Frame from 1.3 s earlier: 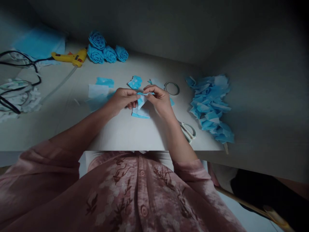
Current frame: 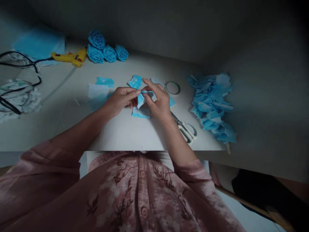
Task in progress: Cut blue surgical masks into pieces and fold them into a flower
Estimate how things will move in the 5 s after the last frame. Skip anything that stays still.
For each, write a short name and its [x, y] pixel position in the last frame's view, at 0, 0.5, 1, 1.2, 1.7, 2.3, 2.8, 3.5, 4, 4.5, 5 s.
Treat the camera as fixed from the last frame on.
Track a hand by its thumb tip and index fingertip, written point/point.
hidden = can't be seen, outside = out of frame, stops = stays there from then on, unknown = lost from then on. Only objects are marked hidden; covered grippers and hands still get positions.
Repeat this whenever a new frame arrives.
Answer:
small blue-and-white mask piece: [142, 97] [140, 98] [141, 95] [142, 94] [143, 93] [142, 94] [142, 93] [138, 88] [138, 87] [140, 86] [141, 87]
left hand: [144, 91]/[139, 99] [141, 91]/[137, 97] [140, 89]/[134, 98] [141, 85]/[137, 97] [144, 88]/[138, 99] [142, 93]/[138, 94] [140, 93]/[138, 92] [137, 88]/[134, 91] [139, 87]/[133, 91] [140, 89]/[136, 92] [140, 88]/[136, 93]
right hand: [142, 93]/[138, 81] [145, 91]/[142, 76] [142, 91]/[140, 85] [144, 89]/[142, 84] [144, 88]/[143, 83] [142, 90]/[140, 84] [140, 92]/[140, 83] [143, 92]/[143, 76] [138, 94]/[137, 94] [141, 90]/[143, 90] [142, 89]/[141, 89]

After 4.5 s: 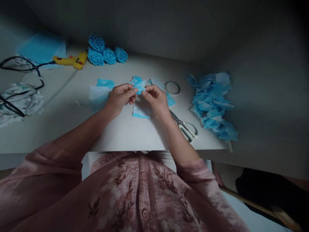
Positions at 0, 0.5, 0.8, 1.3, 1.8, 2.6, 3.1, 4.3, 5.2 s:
small blue-and-white mask piece: [140, 87] [141, 88] [140, 88] [140, 89] [140, 91] [138, 95] [139, 93] stops
left hand: [140, 90]/[136, 93] [140, 88]/[136, 93] [139, 85]/[136, 93] [138, 90]/[136, 93] [140, 89]/[137, 95] [141, 98]/[137, 100] [142, 92]/[138, 96] [138, 87]/[136, 93] [140, 95]/[138, 95]
right hand: [141, 91]/[143, 91] [142, 89]/[141, 90] [141, 90]/[140, 91] [140, 91]/[139, 90] [141, 90]/[146, 96] [141, 91]/[139, 93] [144, 93]/[134, 91] [142, 91]/[145, 96] [143, 91]/[145, 95]

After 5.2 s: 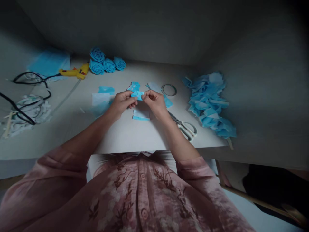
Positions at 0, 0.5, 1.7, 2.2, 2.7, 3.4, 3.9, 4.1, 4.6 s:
small blue-and-white mask piece: [138, 95] [137, 97] [135, 93] [138, 95] [136, 94] [135, 96] [134, 96] [128, 94] [127, 98]
thin white tape roll: [168, 90] [168, 90] [168, 90] [168, 90] [168, 90] [170, 89] [151, 99] [147, 98] [145, 102]
left hand: [138, 99]/[136, 99] [137, 97]/[135, 97] [134, 94]/[133, 96] [136, 93]/[134, 98] [135, 94]/[134, 96] [136, 96]/[134, 98] [135, 96]/[134, 96] [131, 94]/[129, 97] [124, 97]/[128, 98]

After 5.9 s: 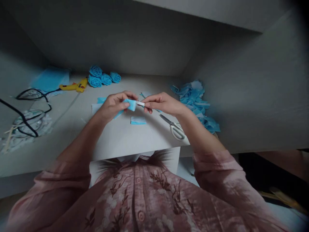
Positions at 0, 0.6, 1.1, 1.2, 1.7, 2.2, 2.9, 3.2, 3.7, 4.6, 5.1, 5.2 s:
small blue-and-white mask piece: [130, 104] [138, 105] [141, 111] [142, 111] [143, 111] [140, 109] [133, 101] [135, 103] [140, 109] [133, 103] [134, 107] [136, 110]
thin white tape roll: [141, 104] [143, 93] [142, 96] [142, 97] [143, 98] [146, 98] [136, 94] [138, 94] [141, 100] [135, 98] [147, 105] [149, 109]
white-handled scissors: [173, 126] [173, 126] [173, 126] [173, 126] [173, 126] [173, 126] [172, 124] [171, 115] [156, 106] [169, 111] [165, 127] [165, 127]
left hand: [132, 103]/[127, 105] [137, 106]/[135, 107] [140, 112]/[139, 112] [140, 113]/[140, 113] [141, 112]/[140, 114] [138, 109]/[137, 111] [132, 103]/[129, 103] [134, 105]/[130, 105] [138, 109]/[137, 109] [132, 105]/[131, 106] [136, 107]/[133, 109] [137, 108]/[134, 111]
right hand: [143, 105]/[140, 107] [143, 96]/[139, 92] [143, 98]/[139, 98] [145, 98]/[140, 98] [151, 93]/[140, 99] [163, 98]/[146, 103] [176, 131]/[173, 121] [164, 121]/[167, 109] [150, 110]/[155, 100] [159, 118]/[161, 105] [163, 106]/[154, 103] [159, 106]/[149, 108]

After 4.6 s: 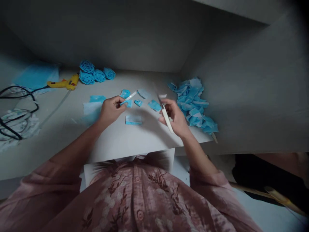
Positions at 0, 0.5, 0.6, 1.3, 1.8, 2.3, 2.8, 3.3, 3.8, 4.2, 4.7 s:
small blue-and-white mask piece: [127, 103] [127, 108] [130, 111] [123, 98] [126, 100] [133, 106] [133, 105] [134, 105] [132, 108] [136, 105] [135, 103]
thin white tape roll: [129, 97] [141, 106] [144, 110] [162, 99] stops
white-handled scissors: [165, 112] [161, 129] stops
short white tape strip: [163, 96] hidden hidden hidden hidden [151, 106] [136, 104] [134, 105] [134, 109] [138, 107] [135, 107]
left hand: [127, 105]/[126, 106] [129, 108]/[126, 110] [130, 110]/[128, 112] [125, 98]/[119, 101] [128, 100]/[122, 103] [133, 107]/[128, 109] [135, 109]/[131, 110] [135, 109]/[132, 109] [134, 109]/[131, 110] [135, 106]/[132, 109] [133, 106]/[130, 107]
right hand: [155, 119]/[157, 105] [158, 107]/[150, 103] [154, 107]/[144, 108] [160, 119]/[157, 119] [156, 123]/[154, 124] [152, 108]/[149, 109] [139, 107]/[136, 108] [138, 109]/[135, 110] [139, 106]/[134, 99] [137, 105]/[135, 95] [136, 105]/[134, 97]

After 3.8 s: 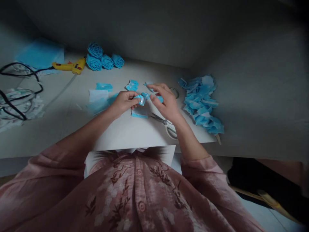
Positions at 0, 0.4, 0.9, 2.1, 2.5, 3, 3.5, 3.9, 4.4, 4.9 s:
small blue-and-white mask piece: [141, 100] [145, 97] [143, 94] [144, 104] [142, 98] stops
right hand: [148, 98]/[143, 90] [146, 97]/[144, 87] [145, 97]/[143, 88] [147, 105]/[147, 104] [153, 100]/[149, 94] [146, 102]/[144, 100] [146, 102]/[145, 102] [145, 103]/[144, 104] [144, 103]/[146, 103] [143, 104]/[144, 92]

